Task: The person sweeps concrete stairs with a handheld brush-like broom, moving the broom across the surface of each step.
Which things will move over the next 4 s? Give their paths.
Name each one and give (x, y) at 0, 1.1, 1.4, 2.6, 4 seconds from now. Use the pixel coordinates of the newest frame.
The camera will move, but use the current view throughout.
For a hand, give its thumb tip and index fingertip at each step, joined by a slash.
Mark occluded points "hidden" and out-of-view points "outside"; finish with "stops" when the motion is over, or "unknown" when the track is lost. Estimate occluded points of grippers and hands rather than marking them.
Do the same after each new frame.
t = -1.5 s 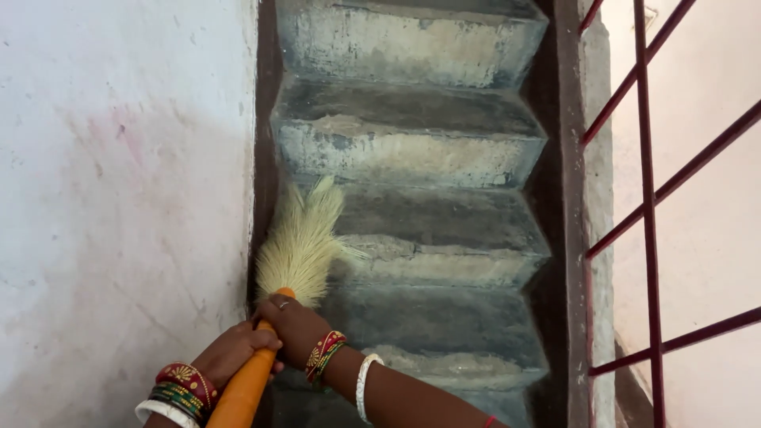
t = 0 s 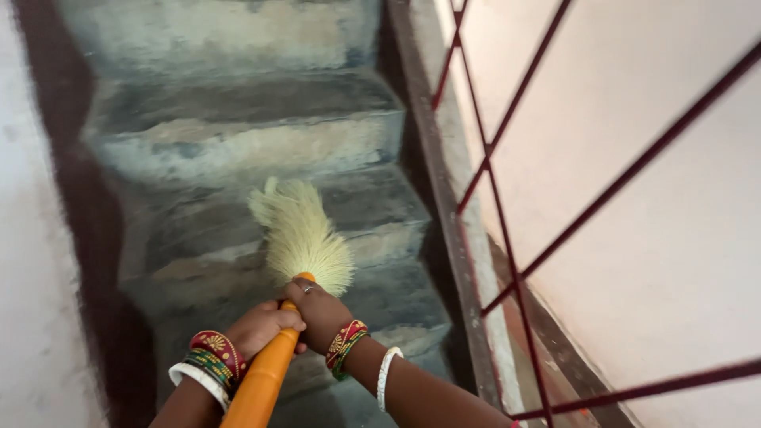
hand broom with orange handle and pale yellow bristles: (304, 279) (329, 275) (342, 280) (320, 291) (307, 288)
left hand: (302, 321)/(306, 319) (320, 316)/(325, 313) (329, 318)/(330, 317) (313, 329)/(318, 327) (300, 329)/(306, 330)
right hand: (288, 325)/(283, 299) (311, 320)/(308, 292) (316, 318)/(315, 298) (300, 336)/(296, 309) (290, 334)/(284, 310)

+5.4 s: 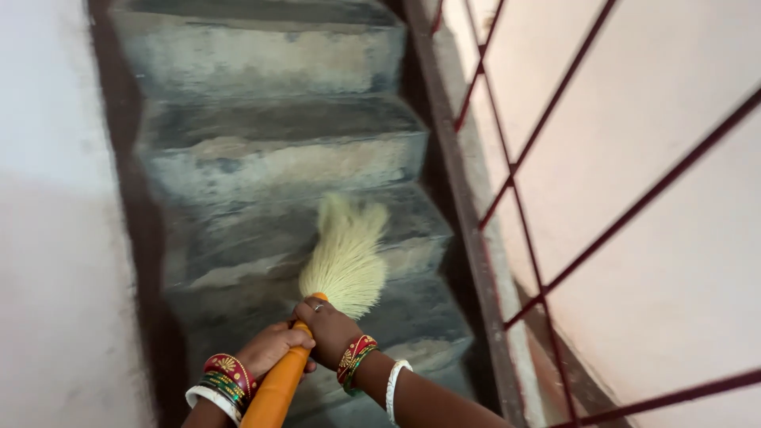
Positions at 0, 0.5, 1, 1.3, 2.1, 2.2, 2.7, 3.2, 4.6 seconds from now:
hand broom with orange handle and pale yellow bristles: (319, 298) (246, 317) (353, 286) (337, 286) (448, 272) (442, 272) (329, 279) (345, 292) (196, 335)
left hand: (310, 339)/(315, 336) (241, 361)/(247, 363) (347, 322)/(349, 321) (330, 329)/(329, 330) (438, 305)/(436, 300) (434, 305)/(432, 301) (320, 317)/(322, 318) (329, 330)/(333, 329) (190, 387)/(203, 380)
right hand: (300, 343)/(294, 320) (228, 365)/(221, 344) (338, 326)/(334, 304) (323, 332)/(316, 308) (429, 303)/(427, 284) (426, 303)/(424, 285) (317, 318)/(311, 296) (320, 330)/(318, 309) (178, 392)/(169, 370)

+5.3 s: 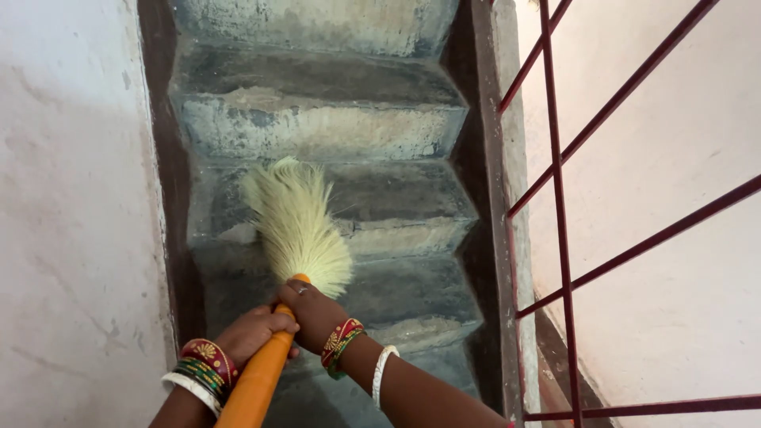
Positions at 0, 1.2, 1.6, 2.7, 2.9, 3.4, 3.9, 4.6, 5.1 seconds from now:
hand broom with orange handle and pale yellow bristles: (300, 281) (272, 300) (271, 297) (298, 282) (322, 269) (377, 263) (239, 282) (382, 252) (320, 257)
left hand: (294, 323)/(299, 323) (263, 345)/(268, 339) (269, 345)/(274, 335) (296, 324)/(297, 320) (323, 310)/(322, 305) (373, 301)/(369, 296) (240, 329)/(240, 324) (378, 291)/(376, 288) (317, 301)/(317, 292)
right hand: (281, 326)/(276, 304) (251, 346)/(247, 326) (254, 345)/(250, 324) (285, 325)/(278, 307) (311, 313)/(303, 295) (362, 303)/(356, 285) (223, 328)/(218, 313) (368, 288)/(363, 274) (308, 296)/(303, 280)

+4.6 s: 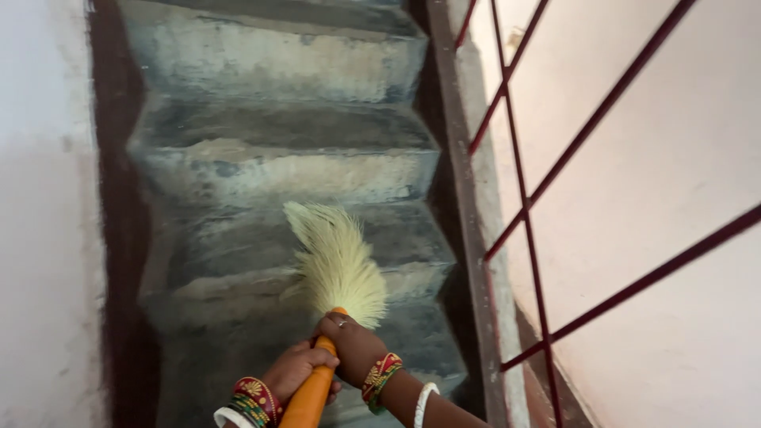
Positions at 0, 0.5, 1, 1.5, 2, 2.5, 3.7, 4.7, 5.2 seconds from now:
hand broom with orange handle and pale yellow bristles: (339, 313) (270, 320) (197, 333) (355, 310) (242, 331) (297, 315) (385, 303) (387, 305) (349, 308)
left hand: (332, 357)/(334, 351) (264, 371)/(269, 358) (192, 386)/(196, 379) (346, 353)/(349, 350) (239, 383)/(241, 376) (292, 359)/(295, 356) (383, 343)/(379, 338) (381, 344)/(379, 340) (338, 352)/(338, 348)
right hand: (320, 355)/(315, 338) (250, 368)/(247, 349) (173, 386)/(168, 370) (335, 353)/(330, 336) (226, 382)/(218, 364) (282, 360)/(275, 344) (371, 340)/(366, 325) (373, 342)/(367, 325) (330, 348)/(324, 331)

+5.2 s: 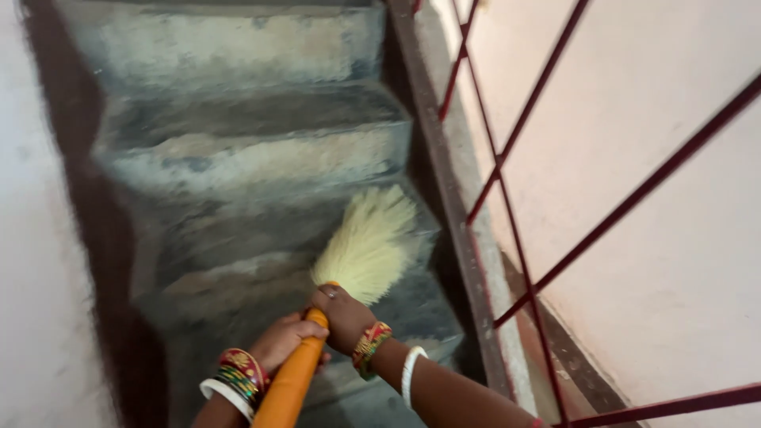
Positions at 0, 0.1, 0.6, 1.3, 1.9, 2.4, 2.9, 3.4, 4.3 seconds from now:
hand broom with orange handle and pale yellow bristles: (329, 287) (282, 296) (215, 345) (97, 395) (246, 330) (136, 367) (275, 305) (334, 298) (417, 269)
left hand: (322, 329)/(324, 326) (274, 343)/(278, 340) (206, 393)/(214, 388) outside (232, 381)/(238, 376) (125, 420)/(138, 416) (273, 348)/(274, 348) (333, 342)/(332, 336) (414, 305)/(410, 300)
right hand: (315, 326)/(307, 311) (267, 340)/(259, 326) (194, 396)/(185, 379) outside (225, 377)/(222, 361) (117, 421)/(104, 409) (266, 350)/(257, 337) (324, 338)/(316, 325) (400, 300)/(398, 286)

